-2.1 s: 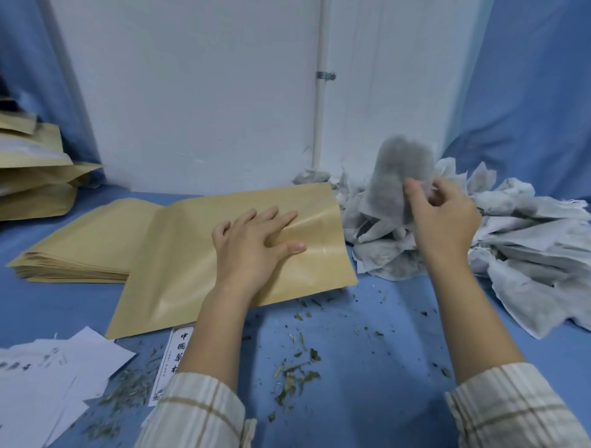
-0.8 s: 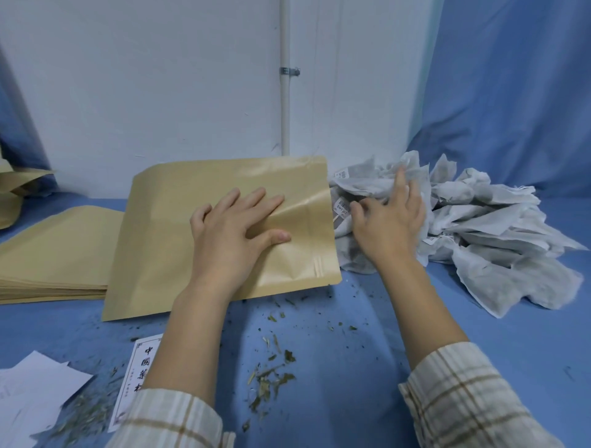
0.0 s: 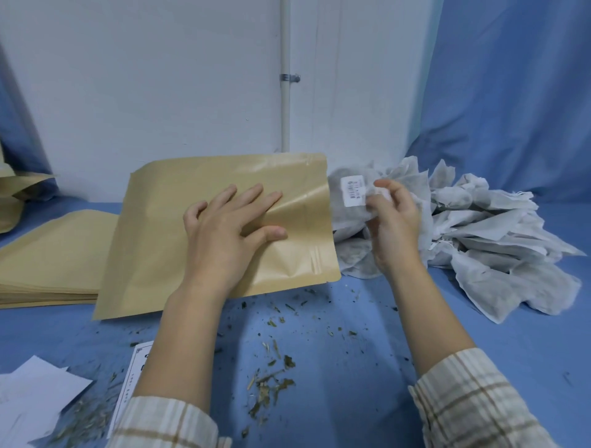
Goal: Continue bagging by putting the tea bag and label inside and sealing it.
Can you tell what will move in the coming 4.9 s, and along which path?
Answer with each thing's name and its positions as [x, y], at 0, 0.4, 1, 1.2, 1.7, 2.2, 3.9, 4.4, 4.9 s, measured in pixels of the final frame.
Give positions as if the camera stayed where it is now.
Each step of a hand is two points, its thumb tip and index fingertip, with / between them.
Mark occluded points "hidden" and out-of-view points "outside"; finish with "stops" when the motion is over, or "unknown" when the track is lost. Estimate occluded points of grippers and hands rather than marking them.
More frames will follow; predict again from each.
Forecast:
kraft paper pouch with window: [220, 234] [217, 238] [206, 258] [204, 249] [242, 251] [217, 259] [253, 275] hidden outside
white tea bag: hidden [404, 219] [375, 188] [353, 196] hidden hidden hidden hidden hidden
left hand: [289, 226]/[285, 187] [289, 232]/[291, 197] [277, 233]/[270, 205] [273, 223]/[267, 193] [305, 248]/[310, 214] [280, 233]/[277, 210] [349, 279]/[356, 242] outside outside
right hand: [364, 197]/[371, 183] [303, 239]/[295, 236] [401, 187]/[396, 196] [379, 185]/[382, 206] [302, 246]/[302, 243] [333, 268]/[319, 245] unknown

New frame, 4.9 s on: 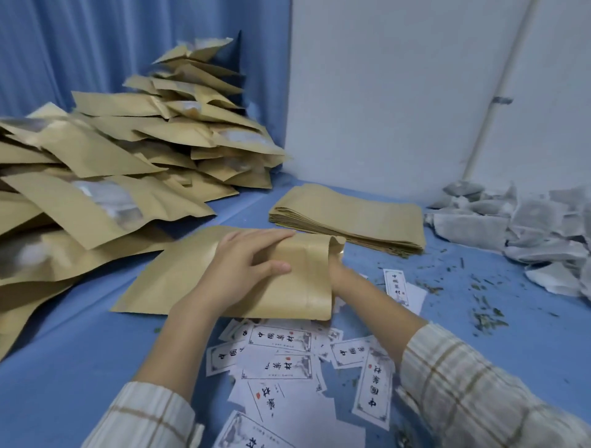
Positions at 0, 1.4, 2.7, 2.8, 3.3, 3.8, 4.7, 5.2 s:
kraft paper pouch with window: [235, 275] [283, 277] [384, 212] [389, 221] [410, 252] [399, 252] [360, 233] [374, 197]
left hand: [290, 264]/[298, 230] [372, 297]/[350, 213] [362, 70]/[374, 85] [360, 76]/[368, 98] [395, 115]/[405, 125] [383, 100]/[384, 104] [285, 106]/[294, 121] [346, 220]/[340, 222]
right hand: [312, 259]/[310, 271] [325, 281]/[349, 268] [512, 60]/[550, 69] [511, 80]/[559, 83] [428, 122]/[435, 124] [398, 115]/[415, 120] [477, 102]/[472, 116] [425, 180]/[413, 184]

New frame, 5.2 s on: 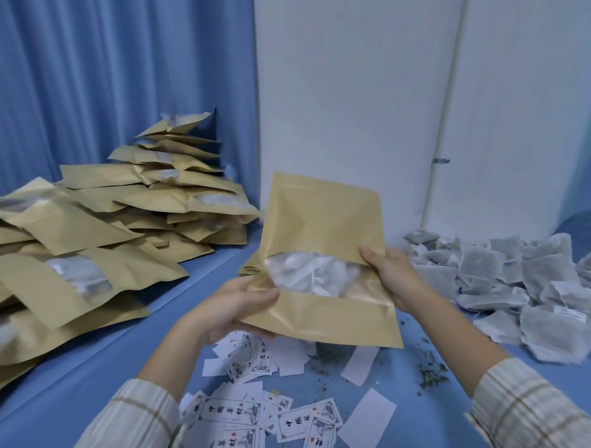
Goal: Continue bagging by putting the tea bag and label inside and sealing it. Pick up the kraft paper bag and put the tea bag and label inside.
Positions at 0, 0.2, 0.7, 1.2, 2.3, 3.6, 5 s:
kraft paper pouch with window: [323, 260] [295, 273] [77, 155] [157, 249] stops
kraft paper pouch with window: [316, 270] [316, 270] [316, 270] [316, 270] [316, 271] [290, 324] [291, 322]
left hand: [283, 295]/[284, 292] [246, 284]/[256, 290] [141, 243]/[172, 235] [210, 267]/[218, 271] [308, 284]/[307, 295] [340, 337]/[340, 309] [346, 314]/[344, 319]
right hand: [360, 247]/[351, 250] [338, 269]/[328, 263] [122, 167]/[133, 205] [225, 261]/[236, 252] [325, 290]/[326, 289] [348, 338]/[347, 337] [373, 324]/[381, 317]

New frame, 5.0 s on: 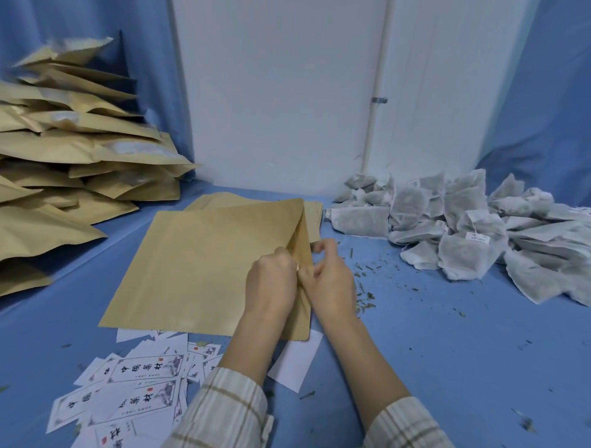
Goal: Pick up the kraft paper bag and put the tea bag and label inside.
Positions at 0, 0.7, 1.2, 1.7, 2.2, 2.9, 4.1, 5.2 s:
kraft paper pouch with window: [217, 270] [247, 250] [255, 248] [276, 230] [341, 237] [363, 232] [339, 232] [340, 233]
white tea bag: [421, 256] [421, 256] [421, 256] [421, 256] [426, 253] [438, 244] hidden hidden
white tea bag: [466, 256] [466, 256] [466, 256] [466, 256] [466, 256] [466, 256] [466, 256] [455, 248]
left hand: [276, 256]/[275, 261] [287, 264]/[297, 256] [356, 225]/[335, 212] [329, 250]/[324, 195] [383, 247]/[375, 207] [402, 249]/[396, 208] [382, 245]/[373, 207] [386, 248]/[376, 209]
right hand: [305, 263]/[312, 255] [305, 244]/[310, 251] unknown

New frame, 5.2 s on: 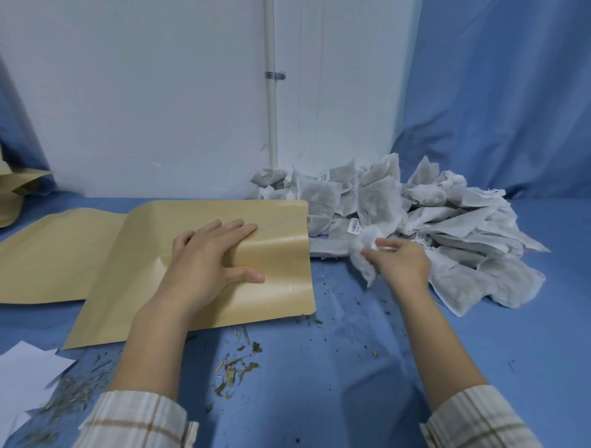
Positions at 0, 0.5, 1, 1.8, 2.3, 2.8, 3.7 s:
kraft paper pouch with window: [199, 266] [204, 262] [228, 253] [192, 252] [197, 255] [217, 253] [135, 274]
white tea bag: [371, 251] [319, 222] hidden hidden hidden hidden hidden
white tea bag: hidden hidden hidden [322, 250] [333, 244] hidden hidden
left hand: [266, 280]/[260, 220] [266, 271]/[261, 215] [279, 276]/[283, 214] [250, 262]/[240, 206] [256, 266]/[249, 208] [263, 260]/[265, 209] [215, 259]/[203, 214]
right hand: [362, 246]/[376, 239] [299, 252]/[302, 244] [290, 279]/[285, 266] [326, 234]/[326, 246] [335, 227]/[330, 238] [286, 256]/[276, 263] [259, 238]/[284, 231]

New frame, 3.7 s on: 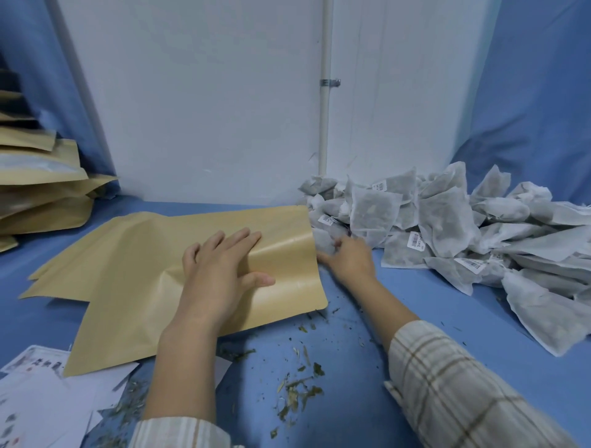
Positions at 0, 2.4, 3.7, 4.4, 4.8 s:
kraft paper pouch with window: [199, 282] outside outside hidden hidden
left hand: [275, 270]/[263, 224] outside outside unknown
right hand: [313, 249]/[337, 242] [128, 353]/[141, 334] outside/[30, 315] unknown

